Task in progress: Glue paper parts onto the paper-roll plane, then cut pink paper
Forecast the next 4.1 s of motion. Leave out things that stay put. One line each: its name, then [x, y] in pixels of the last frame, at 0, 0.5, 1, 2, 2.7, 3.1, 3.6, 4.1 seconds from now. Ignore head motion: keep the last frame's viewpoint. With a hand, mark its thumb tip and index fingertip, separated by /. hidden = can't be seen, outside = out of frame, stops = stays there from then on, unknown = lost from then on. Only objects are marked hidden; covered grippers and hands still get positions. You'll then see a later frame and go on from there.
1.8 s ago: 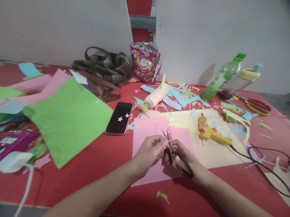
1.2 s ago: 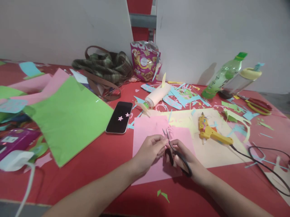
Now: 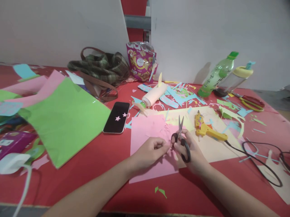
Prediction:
black-handled scissors: [179, 139] [179, 140] [178, 141] [180, 139] [176, 136] [172, 140] [172, 142] [173, 143]
small pink paper star: [171, 145] [171, 146] [169, 146] [166, 139] [165, 115] [163, 123] [165, 127] [165, 128]
left hand: [171, 146]/[166, 156] [172, 150]/[167, 159] [169, 146]/[168, 155] [167, 139]/[164, 148] [165, 115]/[162, 123] [162, 123]/[160, 131] [163, 127]/[161, 136] [164, 129]/[162, 137]
right hand: [174, 145]/[179, 137] [171, 148]/[178, 138] [170, 149]/[177, 138] [172, 146]/[179, 136] [179, 143]/[171, 136] [174, 147]/[171, 141] [174, 149]/[170, 144] [177, 150]/[170, 144]

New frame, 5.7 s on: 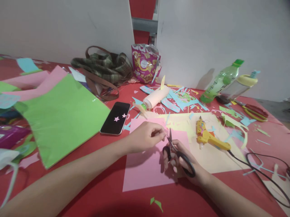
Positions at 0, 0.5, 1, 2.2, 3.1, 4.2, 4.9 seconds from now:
left hand: [166, 134]/[163, 143] [165, 134]/[162, 142] [164, 134]/[159, 142] [165, 135]/[159, 143] [169, 135]/[167, 144] [169, 135]/[168, 145] [169, 134]/[165, 145]
right hand: [179, 160]/[170, 151] [178, 158]/[170, 152] [177, 159]/[170, 151] [174, 158]/[170, 151] [179, 156]/[171, 149] [176, 154]/[170, 148] [173, 152]/[169, 148]

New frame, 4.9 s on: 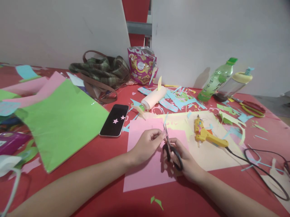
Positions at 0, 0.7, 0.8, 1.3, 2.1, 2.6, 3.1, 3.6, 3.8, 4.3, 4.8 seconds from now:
black-handled scissors: [169, 147] [178, 142] [179, 142] [179, 141] [174, 146] [173, 148] [173, 149] stops
small pink paper star: [165, 133] [169, 147] [169, 147] [169, 145] [162, 131] [164, 133] stops
left hand: [166, 133]/[163, 144] [171, 149]/[162, 158] [171, 150]/[162, 158] [167, 145]/[164, 153] [162, 133]/[159, 139] [164, 136]/[161, 143] [164, 135]/[160, 143] [164, 136]/[160, 143] [163, 136]/[158, 143] stops
right hand: [170, 151]/[168, 147] [171, 148]/[177, 140] [170, 149]/[177, 141] [171, 147]/[178, 140] [176, 151]/[174, 146] [176, 156]/[172, 150] [176, 157]/[171, 151] [176, 157]/[171, 152] stops

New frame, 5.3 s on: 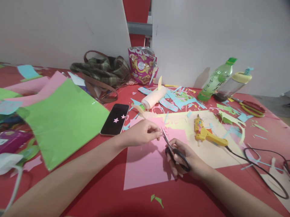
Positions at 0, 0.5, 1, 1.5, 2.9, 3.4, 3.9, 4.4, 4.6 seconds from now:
black-handled scissors: [172, 149] [172, 148] [172, 147] [172, 146] [171, 148] [179, 140] stops
small pink paper star: [162, 132] [163, 133] [166, 133] [167, 133] [168, 136] [170, 143] [172, 147] [173, 145] [172, 144]
left hand: [162, 134]/[157, 142] [164, 136]/[160, 143] [167, 135]/[164, 143] [168, 134]/[167, 143] [169, 135]/[165, 147] [170, 143]/[167, 153] [172, 150]/[166, 159] [172, 146]/[168, 155] [172, 145]/[169, 155]
right hand: [175, 156]/[171, 152] [175, 154]/[172, 152] [177, 153]/[171, 150] [176, 153]/[171, 148] [170, 154]/[169, 150] [175, 145]/[178, 139] [172, 149]/[178, 140] stops

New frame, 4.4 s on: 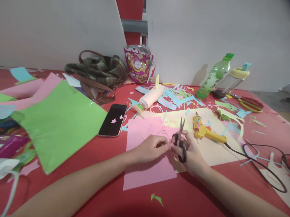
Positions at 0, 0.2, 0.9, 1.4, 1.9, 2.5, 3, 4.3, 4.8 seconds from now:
black-handled scissors: [179, 139] [178, 140] [171, 147] stops
small pink paper star: [171, 144] [170, 143] [162, 129] [164, 132] [164, 132] [164, 132] [163, 132] [163, 133] [165, 134]
left hand: [170, 145]/[167, 154] [170, 144]/[168, 154] [162, 129]/[160, 138] [163, 134]/[162, 141] [164, 133]/[161, 141] [164, 134]/[160, 141] [162, 134]/[157, 142] [164, 136]/[158, 143] [165, 135]/[165, 145]
right hand: [171, 147]/[178, 137] [171, 147]/[177, 138] [169, 152]/[170, 147] [169, 152]/[169, 146] [170, 152]/[169, 146] [170, 153]/[171, 150] [169, 154]/[170, 150] [170, 155]/[170, 150] [172, 152]/[169, 147]

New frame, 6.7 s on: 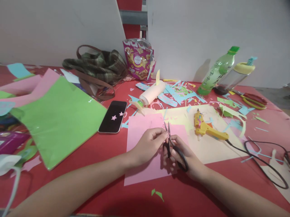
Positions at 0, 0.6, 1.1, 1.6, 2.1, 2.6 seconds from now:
black-handled scissors: [171, 145] [173, 141] [180, 134] [180, 136] [179, 136] [178, 137]
small pink paper star: [168, 133] [168, 134] [169, 138] [170, 142] stops
left hand: [168, 133]/[165, 145] [169, 133]/[166, 145] [167, 137]/[167, 146] [170, 145]/[170, 150] [161, 137]/[156, 145] [138, 135]/[131, 141]
right hand: [170, 150]/[169, 146] [172, 146]/[172, 141] [174, 139]/[179, 132] [171, 142]/[178, 133] [171, 143]/[178, 133] [171, 144]/[176, 134]

